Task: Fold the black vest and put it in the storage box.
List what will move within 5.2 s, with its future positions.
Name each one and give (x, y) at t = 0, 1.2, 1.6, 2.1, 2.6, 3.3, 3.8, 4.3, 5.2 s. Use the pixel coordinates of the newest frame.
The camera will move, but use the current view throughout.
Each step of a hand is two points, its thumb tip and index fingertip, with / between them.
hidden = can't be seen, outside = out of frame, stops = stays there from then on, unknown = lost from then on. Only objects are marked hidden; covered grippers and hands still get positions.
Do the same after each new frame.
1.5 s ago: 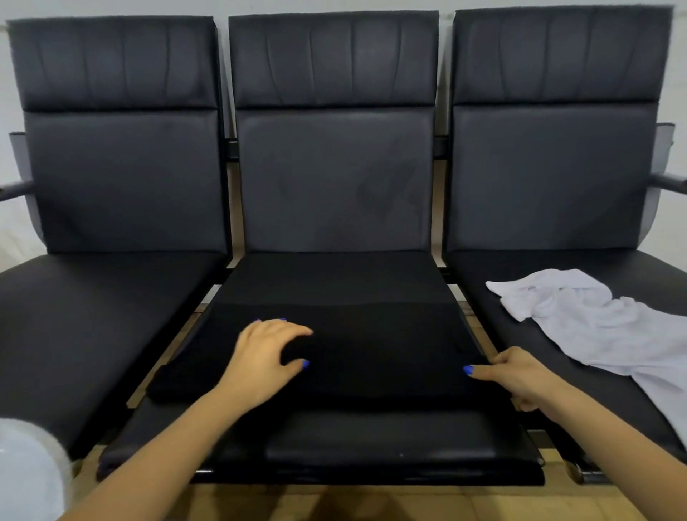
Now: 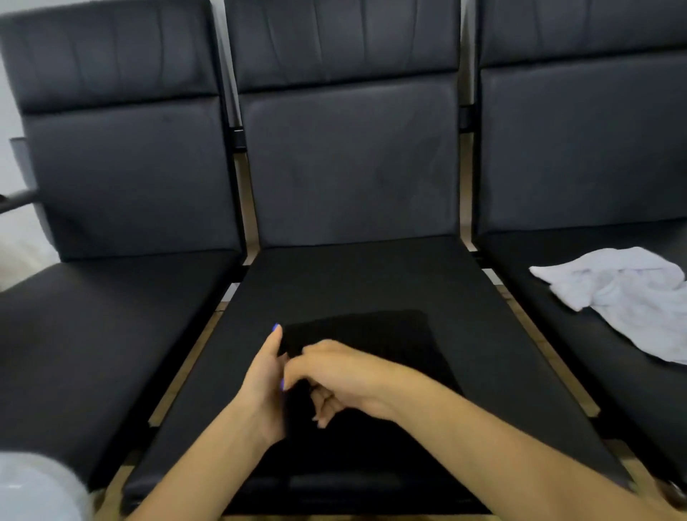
black vest: (370, 376) (357, 405) (364, 413) (352, 422) outside hidden outside outside outside
left hand: (287, 321)/(327, 351) (283, 354)/(271, 369) (256, 363)/(244, 387) (284, 367)/(278, 381) outside unknown
right hand: (280, 381)/(280, 381) (275, 471)/(234, 446) (401, 349)/(389, 326) (414, 382)/(402, 379) (239, 471)/(227, 459) outside outside outside outside

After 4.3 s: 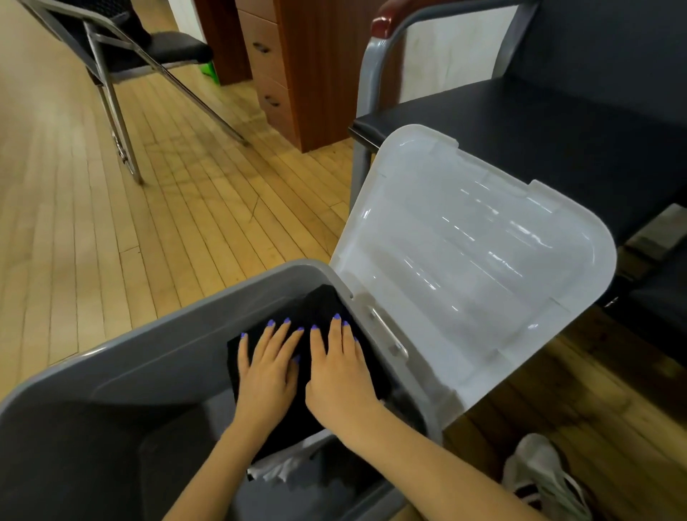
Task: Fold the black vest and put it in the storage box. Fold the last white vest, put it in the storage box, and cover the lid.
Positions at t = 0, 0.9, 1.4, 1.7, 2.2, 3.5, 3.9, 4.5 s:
black vest: (303, 376) (301, 374) (305, 367) (307, 381) (431, 401) hidden hidden hidden
left hand: (293, 360)/(297, 333) (306, 331)/(299, 311) (307, 319)/(306, 304) (300, 318)/(293, 296) outside outside unknown
right hand: (315, 368)/(318, 316) (307, 346)/(312, 319) (323, 369)/(334, 336) (346, 385)/(357, 371) outside outside outside outside

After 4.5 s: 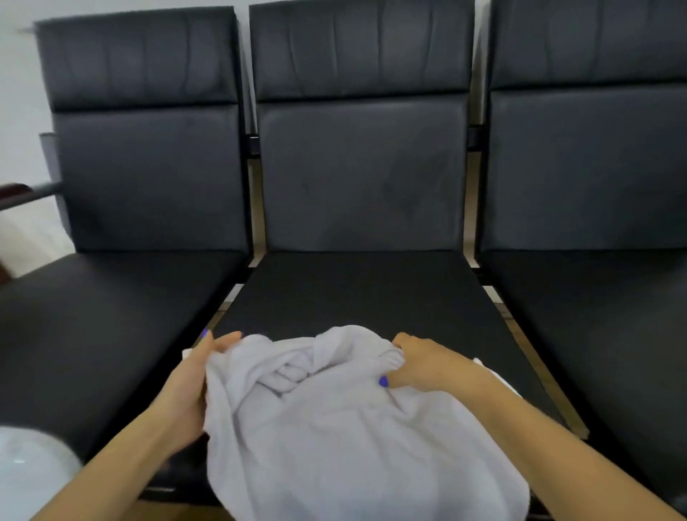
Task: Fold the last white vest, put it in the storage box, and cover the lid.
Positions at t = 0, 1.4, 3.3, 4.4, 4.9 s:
white vest: (354, 435) (421, 425) (392, 434) (402, 429) (396, 449)
left hand: (213, 325)/(246, 333) (316, 284)/(312, 274) (276, 266)/(278, 255) (260, 296)/(254, 286) (334, 375)/(341, 377)
right hand: (381, 381)/(392, 356) (501, 300)/(455, 295) (403, 376)/(410, 366) (501, 278)/(486, 283) (396, 337)/(383, 326)

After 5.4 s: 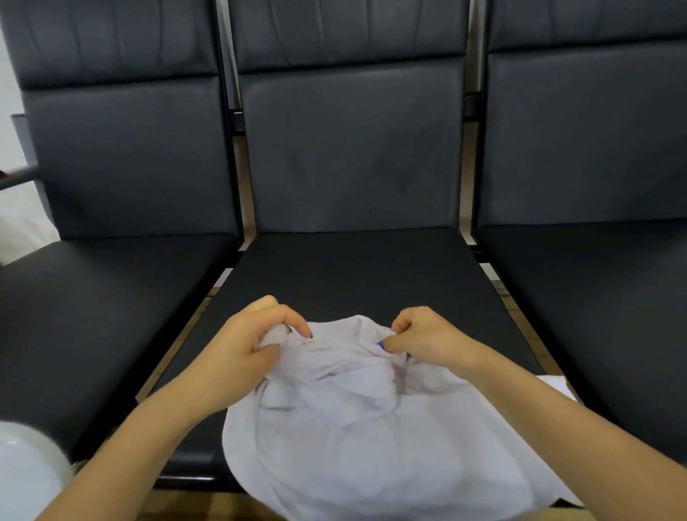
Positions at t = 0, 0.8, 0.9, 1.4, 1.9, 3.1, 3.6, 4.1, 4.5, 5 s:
white vest: (370, 430) (386, 417) (386, 416) (389, 419) (389, 415) hidden (446, 449) (396, 504) (362, 418) (349, 409)
left hand: (267, 346)/(313, 336) (267, 295)/(266, 284) (265, 297)/(265, 280) (282, 298)/(286, 289) (259, 278)/(259, 250) unknown
right hand: (379, 347)/(393, 342) (408, 312)/(425, 305) (405, 320)/(397, 296) (397, 320)/(390, 310) (441, 290)/(437, 281) unknown

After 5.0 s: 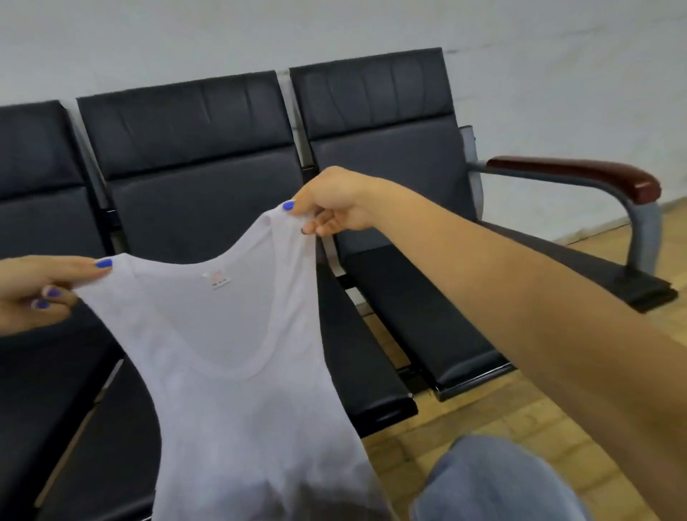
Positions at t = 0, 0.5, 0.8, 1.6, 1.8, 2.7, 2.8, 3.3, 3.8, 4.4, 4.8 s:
white vest: (247, 419) (244, 403) (268, 386) (278, 393) (278, 393) (264, 421) (266, 414) (276, 406) (268, 406) (268, 417) (273, 415)
right hand: (292, 211)/(290, 210) (300, 249)/(304, 243) (297, 272)/(299, 271) (296, 284)/(299, 276) (297, 323)/(321, 314) (296, 330)/(283, 344) (302, 318)/(283, 344) (346, 322)/(326, 308) (341, 351)/(354, 347) (354, 361)/(341, 352) (362, 361)/(360, 342)

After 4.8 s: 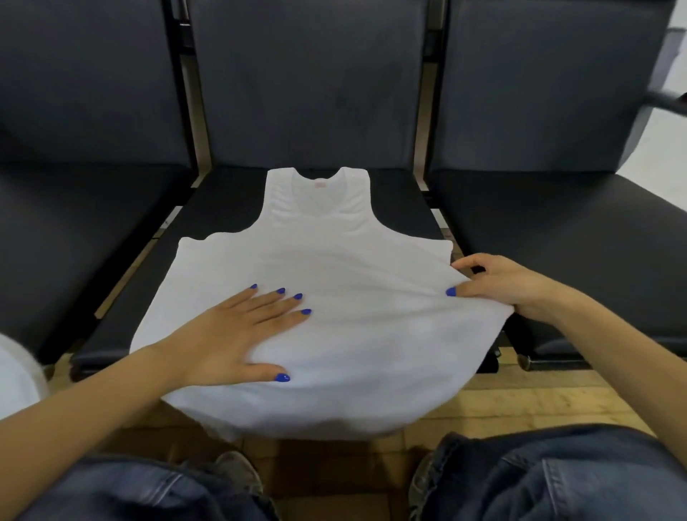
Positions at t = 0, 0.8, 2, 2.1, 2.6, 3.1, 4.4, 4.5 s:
white vest: (317, 312) (314, 315) (324, 313) (325, 311) (312, 304) (321, 260) (303, 227) (300, 225)
left hand: (287, 369)/(307, 304) (289, 372)/(307, 304) (189, 262)/(180, 255) (179, 261)/(176, 252) (247, 245)/(244, 231) (285, 189)/(281, 175) (234, 110)/(234, 106) (217, 96)/(221, 92)
right hand: (444, 297)/(445, 274) (473, 315)/(479, 326) (453, 250)/(463, 243) (450, 243)/(461, 238) (352, 247)/(371, 225) (358, 184)/(363, 172) (355, 100)/(355, 99) (361, 88)/(359, 86)

